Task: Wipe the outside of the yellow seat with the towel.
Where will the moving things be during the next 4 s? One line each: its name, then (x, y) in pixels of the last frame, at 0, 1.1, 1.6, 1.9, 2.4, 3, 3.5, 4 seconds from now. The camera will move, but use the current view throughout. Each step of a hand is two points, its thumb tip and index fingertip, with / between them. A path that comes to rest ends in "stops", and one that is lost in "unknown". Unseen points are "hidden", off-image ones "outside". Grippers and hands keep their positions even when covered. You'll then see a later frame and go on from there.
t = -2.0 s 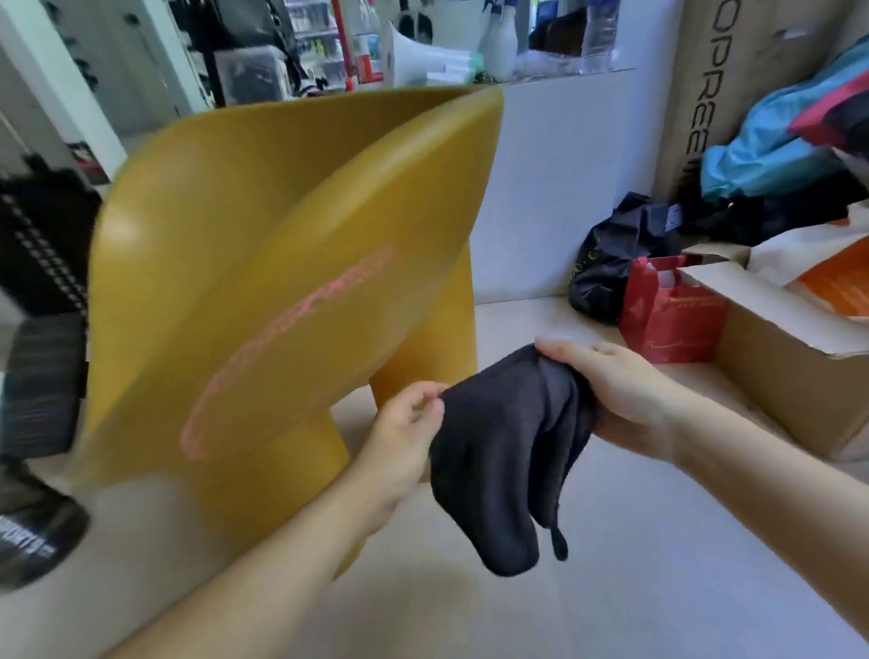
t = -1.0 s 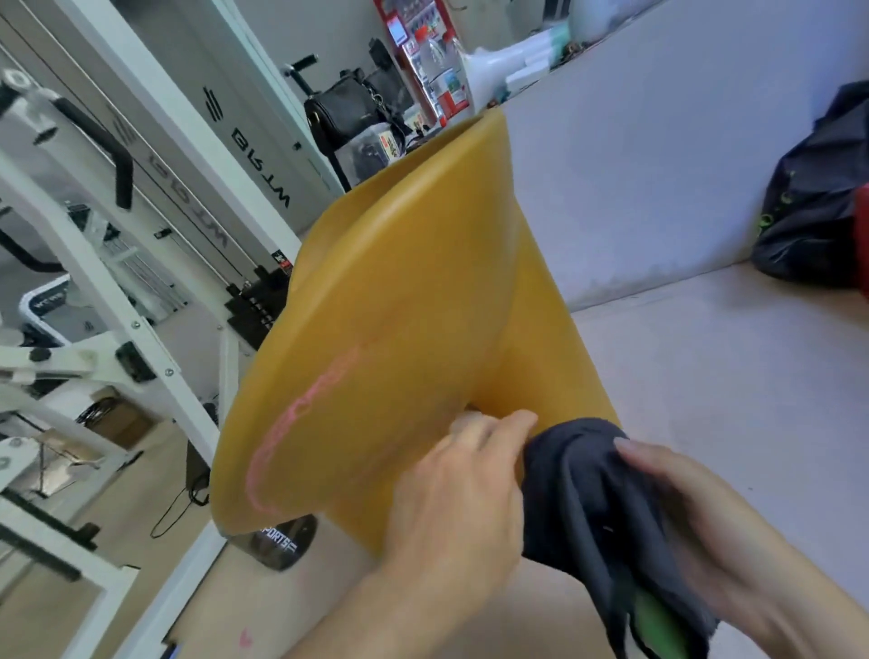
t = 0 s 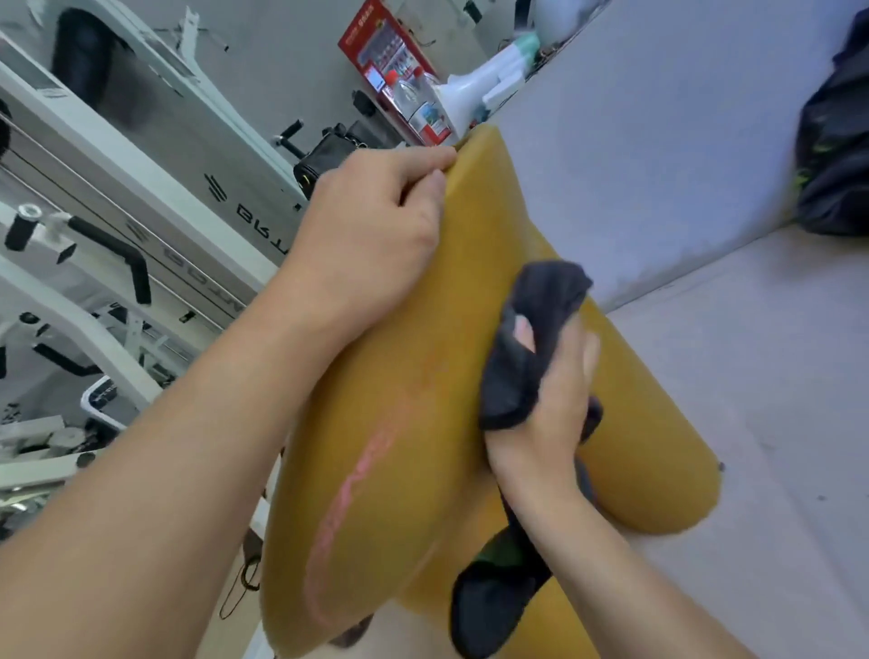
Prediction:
dark grey and green towel: (527, 360) (539, 295) (469, 414) (618, 444) (492, 346) (426, 485) (547, 360) (539, 464)
yellow plastic seat: (434, 408) (471, 386) (451, 348) (448, 359) (450, 353) (471, 322) (464, 339) (470, 337)
left hand: (437, 164)/(462, 137) (445, 147)/(466, 147) (362, 339)/(425, 326) (366, 318)/(416, 294) (366, 336)/(396, 302) (378, 351)/(394, 307) (397, 351)/(387, 291) (421, 321)/(404, 267)
right hand: (498, 337)/(513, 313) (464, 302)/(474, 246) (440, 475)/(406, 428) (511, 269)/(488, 214) (457, 381)/(442, 345) (394, 522)/(382, 488) (535, 360)/(529, 318) (550, 416)/(544, 404)

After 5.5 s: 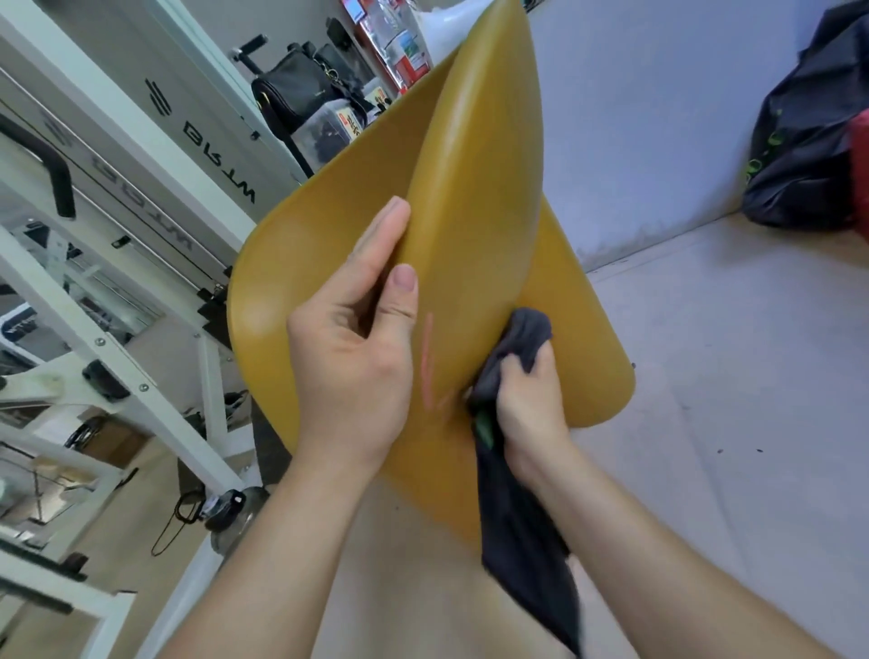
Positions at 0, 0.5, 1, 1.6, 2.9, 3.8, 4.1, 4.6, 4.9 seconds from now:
dark grey and green towel: (513, 469) (457, 387) (576, 205) (512, 403) (593, 280) (585, 338) (633, 296) (582, 390) (503, 422)
yellow plastic seat: (428, 265) (413, 274) (408, 265) (470, 252) (434, 271) (402, 260) (417, 268) (396, 280) (392, 290)
left hand: (406, 269)/(390, 207) (393, 297)/(385, 231) (453, 326)/(462, 261) (490, 296)/(500, 229) (447, 405)/(455, 360) (402, 463)/(421, 414) (437, 427)/(451, 392) (424, 415)/(414, 395) (411, 424)/(413, 399)
right hand: (507, 349)/(521, 319) (464, 351)/(447, 330) (541, 213)/(528, 176) (556, 296)/(558, 275) (585, 280)/(612, 246) (558, 257)/(612, 225) (602, 226)/(656, 199) (591, 319)/(621, 281) (465, 436)/(494, 395)

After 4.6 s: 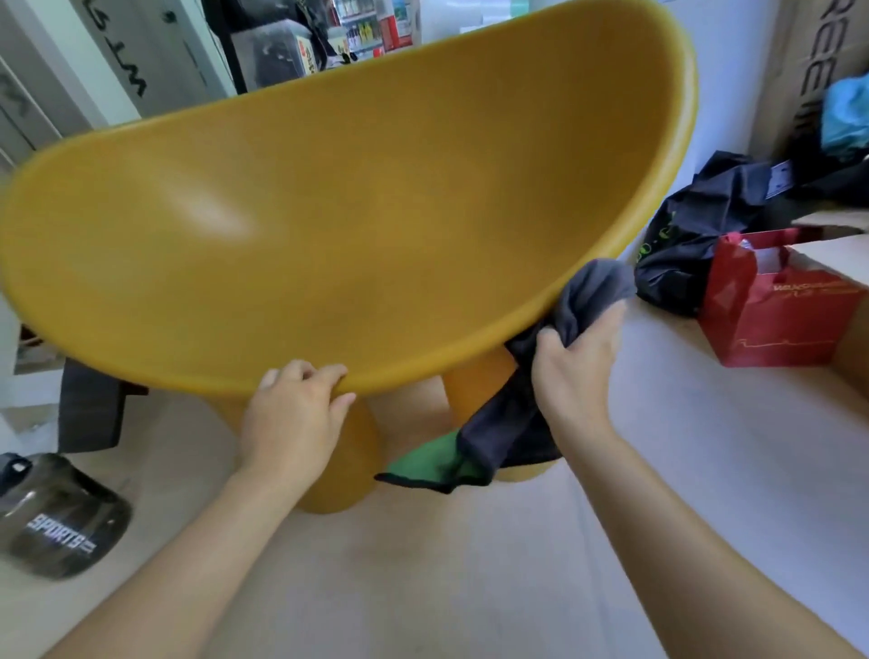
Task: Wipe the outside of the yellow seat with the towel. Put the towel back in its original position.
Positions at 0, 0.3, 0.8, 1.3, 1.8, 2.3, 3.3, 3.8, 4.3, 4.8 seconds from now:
dark grey and green towel: (523, 401) (430, 420) (362, 550) (294, 423) (349, 544) (443, 466) (569, 521) (293, 395) hidden hidden
yellow plastic seat: (360, 238) (353, 247) (317, 244) stops
left hand: (346, 397)/(339, 373) (329, 405)/(336, 377) (339, 495)/(315, 425) (290, 423)/(231, 403) (296, 428)/(290, 391) (405, 381)/(411, 358) (506, 384)/(549, 376) (193, 217)/(216, 242) unknown
right hand: (551, 334)/(581, 306) (387, 428)/(425, 390) (363, 447)/(357, 445) (401, 399)/(369, 365) (484, 389)/(449, 325) (489, 365)/(462, 331) (493, 407)/(499, 356) (470, 293)/(454, 314) unknown

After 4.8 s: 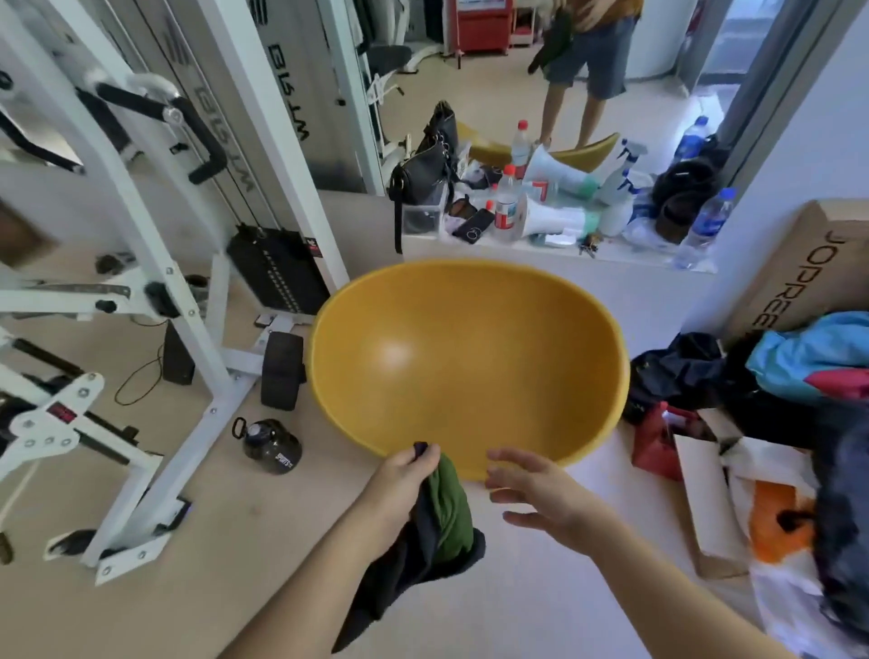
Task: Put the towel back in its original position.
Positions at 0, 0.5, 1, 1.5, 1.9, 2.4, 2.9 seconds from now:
dark grey and green towel: (421, 537) (392, 390) (355, 280) (402, 146) (450, 159) (468, 188) (467, 198)
left hand: (441, 446)/(451, 465) (325, 364)/(319, 357) (302, 250)/(306, 245) (399, 151)/(403, 119) (426, 136)/(452, 118) (471, 180)/(467, 171) (456, 212)/(462, 210)
right hand: (486, 474)/(483, 458) (446, 373)/(453, 362) (404, 235)/(412, 240) (423, 138)/(428, 124) (455, 175)/(445, 186) (463, 185)/(471, 181) (461, 218)/(465, 210)

